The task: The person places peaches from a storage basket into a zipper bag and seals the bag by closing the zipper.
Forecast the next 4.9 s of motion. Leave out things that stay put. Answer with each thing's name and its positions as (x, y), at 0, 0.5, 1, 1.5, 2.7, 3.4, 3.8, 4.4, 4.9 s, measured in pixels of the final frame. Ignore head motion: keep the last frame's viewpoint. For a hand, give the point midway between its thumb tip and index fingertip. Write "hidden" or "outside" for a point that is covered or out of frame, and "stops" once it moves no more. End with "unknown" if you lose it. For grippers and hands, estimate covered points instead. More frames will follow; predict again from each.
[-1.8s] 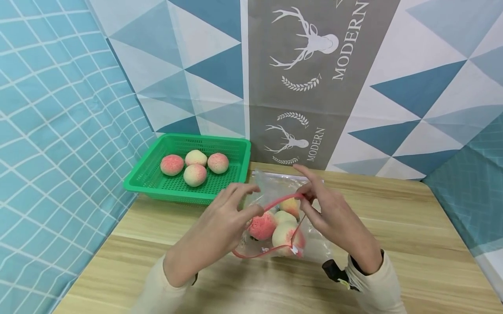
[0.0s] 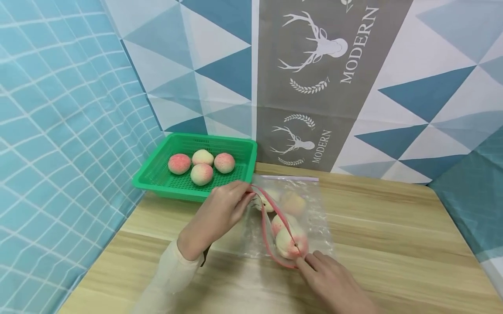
Mickey-print bag of peaches with red zipper: (283, 229) (283, 239) (284, 233) (281, 218) (286, 242) (290, 243) (294, 242) (292, 239) (291, 236)
left hand: (249, 199) (241, 202) (238, 192) (230, 175) (304, 203) (308, 207) (309, 206) (303, 205) (300, 203)
right hand: (299, 268) (322, 272) (339, 225) (337, 192) (308, 210) (312, 214) (315, 213) (319, 212) (325, 210)

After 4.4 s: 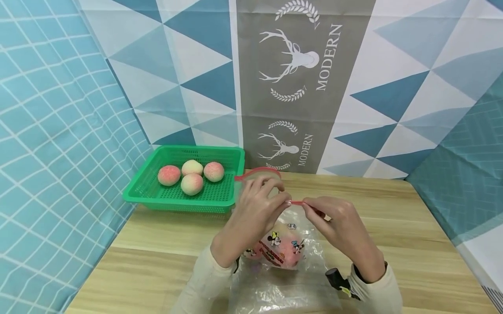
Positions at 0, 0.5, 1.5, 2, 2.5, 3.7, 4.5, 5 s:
Mickey-print bag of peaches with red zipper: (277, 235) (276, 233) (273, 227) (272, 226) (271, 223) (272, 221) (293, 204) (282, 172)
left hand: (286, 203) (283, 202) (271, 195) (265, 192) (256, 188) (224, 184) (237, 166) (235, 139)
right hand: (301, 209) (306, 206) (318, 202) (321, 201) (322, 200) (329, 195) (354, 174) (332, 146)

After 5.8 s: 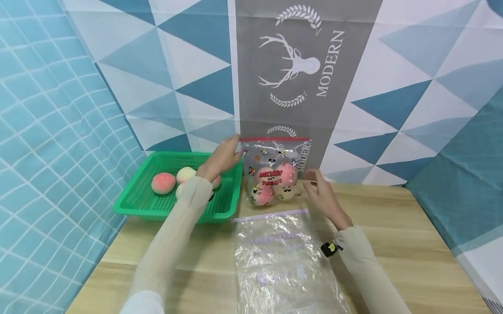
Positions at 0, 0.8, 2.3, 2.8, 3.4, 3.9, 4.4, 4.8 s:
clear bag with lavender zipper: (283, 262) (273, 277) (287, 311) outside outside (292, 304) (281, 297) (270, 306)
left hand: (239, 144) (238, 220) (245, 252) (263, 241) (247, 234) (257, 250) (263, 217) (240, 211)
right hand: (301, 177) (258, 224) (269, 228) (268, 248) (295, 237) (304, 253) (283, 208) (286, 210)

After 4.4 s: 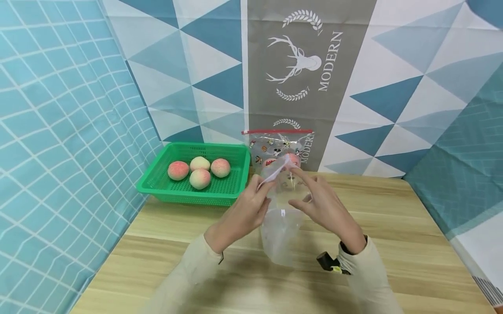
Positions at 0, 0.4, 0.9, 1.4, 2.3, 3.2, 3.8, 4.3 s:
clear bag with lavender zipper: (281, 215) (273, 209) (278, 213) (275, 221) (282, 216) (302, 226) (297, 227) (294, 228)
left hand: (269, 193) (249, 186) (259, 191) (253, 210) (253, 212) (279, 219) (258, 212) (238, 207)
right hand: (286, 186) (288, 186) (295, 209) (283, 208) (299, 211) (311, 202) stops

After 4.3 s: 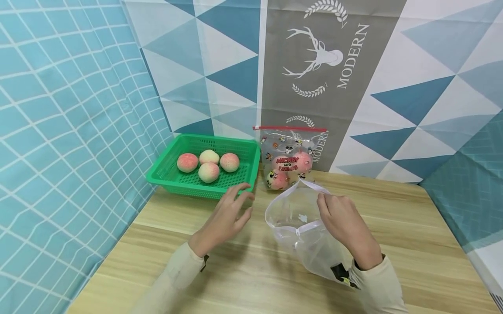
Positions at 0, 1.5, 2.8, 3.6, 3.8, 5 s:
clear bag with lavender zipper: (306, 231) (317, 224) (323, 227) (327, 227) stops
pink and cream peach: (209, 172) (209, 172) (213, 172) (217, 174) (219, 171) (230, 155)
left hand: (248, 205) (218, 179) (209, 165) (215, 170) (216, 166) (226, 153)
right hand: (321, 206) (330, 202) (328, 204) (332, 207) stops

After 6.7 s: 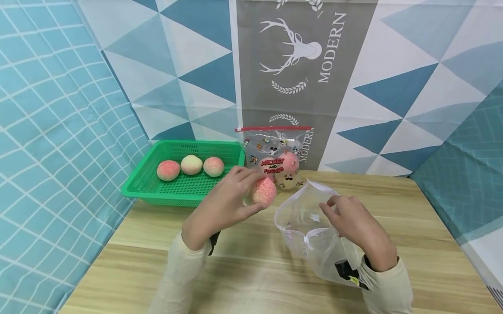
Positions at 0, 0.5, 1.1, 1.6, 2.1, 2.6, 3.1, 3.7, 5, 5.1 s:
clear bag with lavender zipper: (314, 231) (314, 233) (317, 237) (320, 242) (328, 244) (324, 242) (322, 234) (318, 231) (310, 232) (310, 232)
pink and cream peach: (263, 191) (278, 202) (296, 219) (298, 229) (305, 237) (308, 236) (344, 240) (344, 240) hidden hidden
left hand: (262, 193) (278, 204) (296, 221) (297, 233) (304, 240) (300, 235) (297, 232) (278, 226) (223, 179) (221, 177)
right hand: (320, 210) (318, 213) (320, 211) (318, 210) (316, 211) (315, 207) (323, 199) (324, 198) (318, 200) (319, 200)

